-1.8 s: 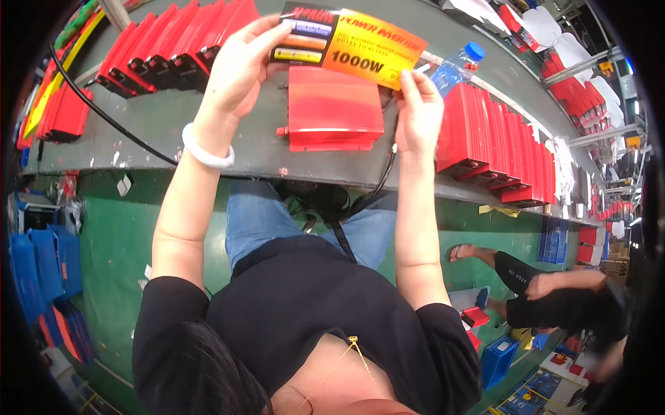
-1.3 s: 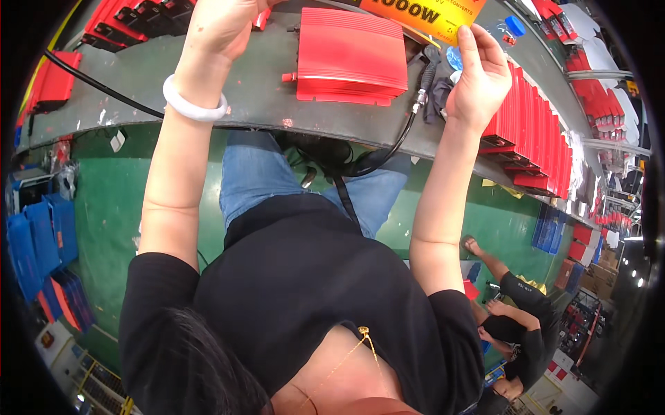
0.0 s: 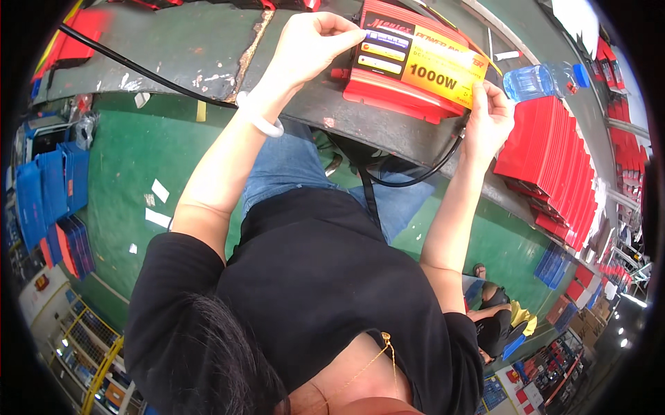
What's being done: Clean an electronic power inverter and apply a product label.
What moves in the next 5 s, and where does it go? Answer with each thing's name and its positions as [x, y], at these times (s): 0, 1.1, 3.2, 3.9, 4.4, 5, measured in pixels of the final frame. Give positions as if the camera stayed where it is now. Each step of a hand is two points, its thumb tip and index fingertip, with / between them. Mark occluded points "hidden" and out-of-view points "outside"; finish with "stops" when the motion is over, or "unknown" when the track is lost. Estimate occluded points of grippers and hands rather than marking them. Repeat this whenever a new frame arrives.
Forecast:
right hand: [477, 83]/[477, 81] [473, 86]/[476, 87] [473, 86]/[476, 85] [475, 84]/[477, 84] [495, 91]/[501, 91] [476, 84]/[479, 85]

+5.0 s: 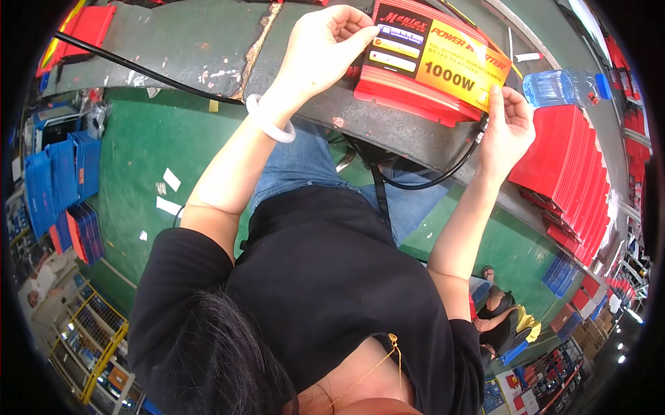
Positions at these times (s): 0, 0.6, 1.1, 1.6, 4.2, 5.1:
right hand: [495, 87]/[498, 88] [493, 87]/[497, 90] [492, 89]/[496, 90] [491, 91]/[496, 92] [479, 92]/[487, 88] [477, 92]/[486, 88]

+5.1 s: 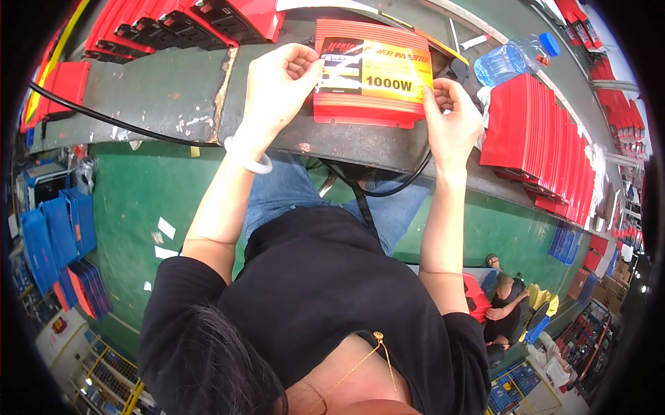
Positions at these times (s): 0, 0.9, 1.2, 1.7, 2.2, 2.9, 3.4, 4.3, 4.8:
left hand: [321, 64]/[314, 60] [322, 67]/[317, 61] [324, 67]/[319, 63] [323, 70]/[306, 21] [323, 67]/[304, 18] [320, 65]/[285, 11] [324, 59]/outside stops
right hand: [428, 90]/[435, 83] [426, 90]/[433, 83] [425, 89]/[433, 82] [424, 89]/[443, 75] [424, 88]/[443, 74] [425, 88]/[444, 75] [424, 89]/[444, 76] [426, 89]/[443, 78] [446, 75]/[456, 71]

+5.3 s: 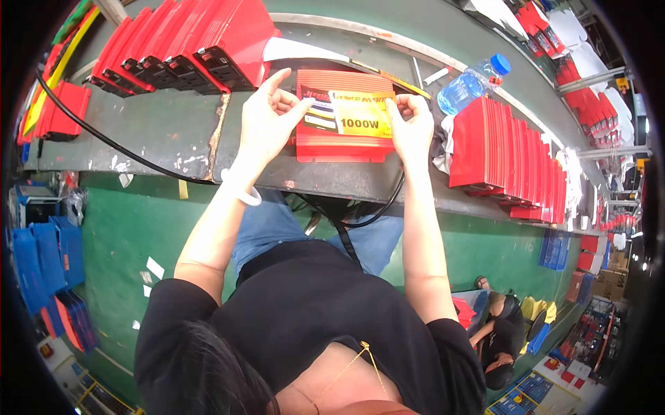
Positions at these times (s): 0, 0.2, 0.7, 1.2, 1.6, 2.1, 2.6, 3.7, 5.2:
left hand: [307, 103]/[287, 70] [309, 103]/[287, 76] [307, 108]/[298, 92] [310, 106]/[292, 78] [304, 107]/[291, 85] [302, 110]/[288, 82] [299, 110]/[283, 73] [308, 116]/[311, 79] [378, 105]/[394, 87]
right hand: [387, 103]/[395, 102] [387, 103]/[393, 103] [390, 101]/[395, 100] [391, 104]/[399, 99] [390, 103]/[395, 98] [392, 103]/[398, 98] [393, 102]/[398, 99] [418, 111]/[419, 100] [395, 132]/[401, 127]

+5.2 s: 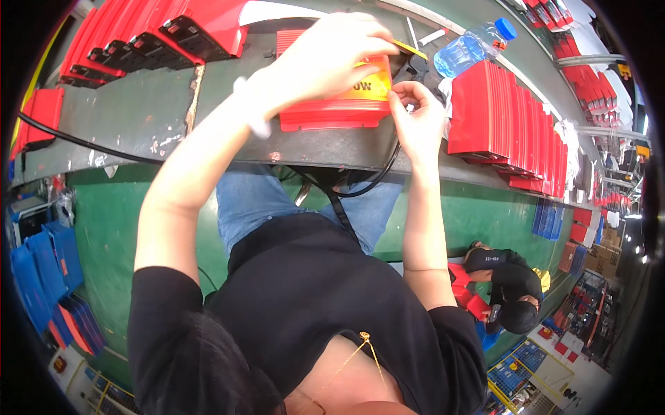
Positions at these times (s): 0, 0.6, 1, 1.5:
left hand: [373, 67]/[391, 47] [386, 77]/[391, 72] [387, 73]/[386, 66] [383, 67]/[388, 62]
right hand: [392, 96]/[398, 90] [392, 89]/[413, 78] [388, 80]/[404, 74] [387, 81]/[396, 82]

